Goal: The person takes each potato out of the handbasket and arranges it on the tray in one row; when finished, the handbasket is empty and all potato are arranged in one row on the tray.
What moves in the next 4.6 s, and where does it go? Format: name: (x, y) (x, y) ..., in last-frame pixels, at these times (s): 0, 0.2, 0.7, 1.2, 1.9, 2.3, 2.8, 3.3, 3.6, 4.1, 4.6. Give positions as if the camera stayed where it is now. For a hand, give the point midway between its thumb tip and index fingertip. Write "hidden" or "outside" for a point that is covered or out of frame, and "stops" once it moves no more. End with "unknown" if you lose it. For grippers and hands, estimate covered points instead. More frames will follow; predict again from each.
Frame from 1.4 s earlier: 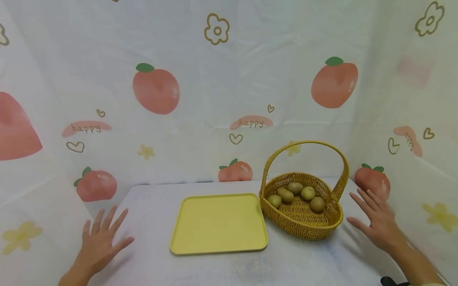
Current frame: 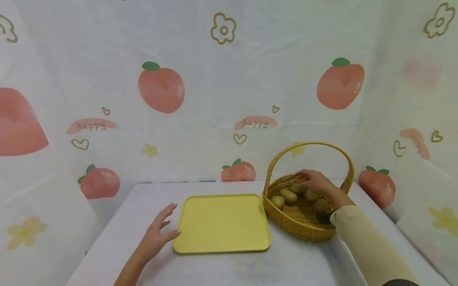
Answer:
potato: (298, 188) (298, 188) (295, 188) (295, 183) (286, 188) (266, 188) (228, 205) (197, 223) (187, 230) stops
left hand: (176, 218) (179, 221) (178, 234) stops
right hand: (297, 180) (296, 185) (293, 191) (293, 184) (282, 186) (261, 190) (224, 208) (192, 227) (180, 233) (184, 232) (207, 219)

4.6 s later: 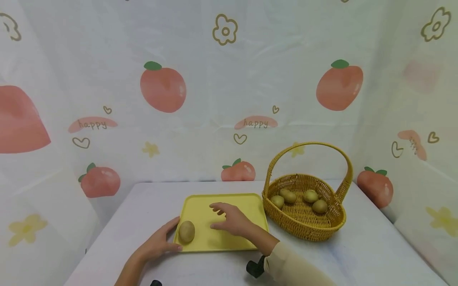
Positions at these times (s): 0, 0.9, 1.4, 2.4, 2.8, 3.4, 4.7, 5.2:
potato: (288, 195) (288, 195) (288, 195) (288, 193) (287, 189) (265, 202) (199, 230) (198, 231)
right hand: (207, 218) (272, 194) (283, 188) (285, 196) (283, 191) (262, 204) (192, 232) (194, 231)

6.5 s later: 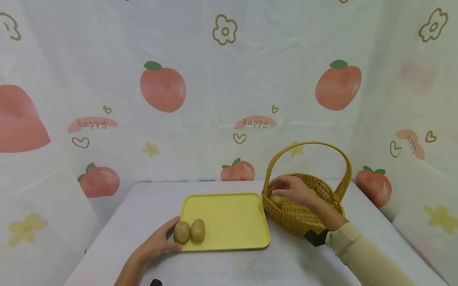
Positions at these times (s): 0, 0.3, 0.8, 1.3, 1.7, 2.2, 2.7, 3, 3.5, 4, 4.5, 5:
potato: (276, 200) (276, 200) (276, 200) (274, 200) (275, 201) (283, 194) (267, 205) (244, 216) (217, 231) (213, 228) stops
right hand: (270, 190) (274, 188) (272, 198) (272, 204) (274, 204) (281, 195) (266, 207) (243, 219) (216, 231) (210, 230) stops

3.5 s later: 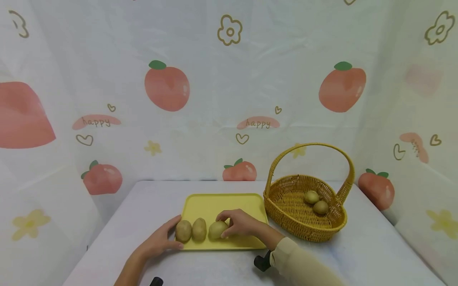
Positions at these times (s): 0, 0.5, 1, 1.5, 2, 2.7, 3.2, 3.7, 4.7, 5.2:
potato: (311, 197) (311, 197) (311, 197) (311, 197) (311, 197) (311, 197) (311, 197) (310, 197) (292, 185) (278, 195)
right hand: (217, 231) (211, 229) (211, 231) (211, 232) (221, 220) (279, 183) (297, 181) (301, 198) (286, 186) (271, 197)

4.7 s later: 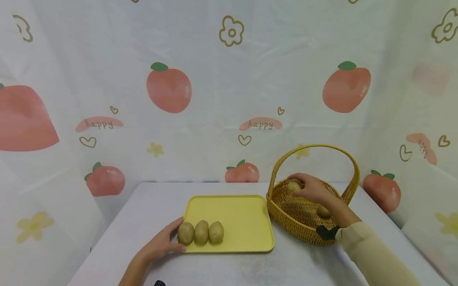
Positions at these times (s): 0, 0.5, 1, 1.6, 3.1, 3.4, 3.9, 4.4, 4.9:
potato: (295, 187) (281, 198) (254, 216) (232, 230) stops
potato: (324, 211) (324, 211) (324, 211) (324, 211) (324, 211) (324, 211) (322, 211) (317, 211) (300, 199)
right hand: (289, 187) (274, 200) (247, 219) (226, 231) (289, 193) (301, 199) (309, 213) (312, 217) (296, 203)

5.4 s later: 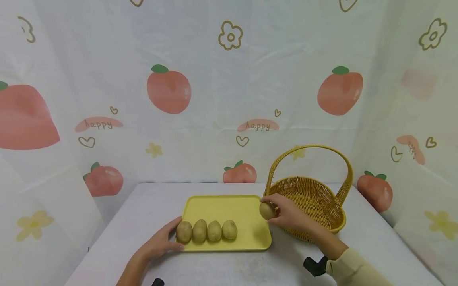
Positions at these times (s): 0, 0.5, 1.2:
potato: (268, 210) (246, 227) (245, 228)
right hand: (263, 214) (243, 229) (243, 228)

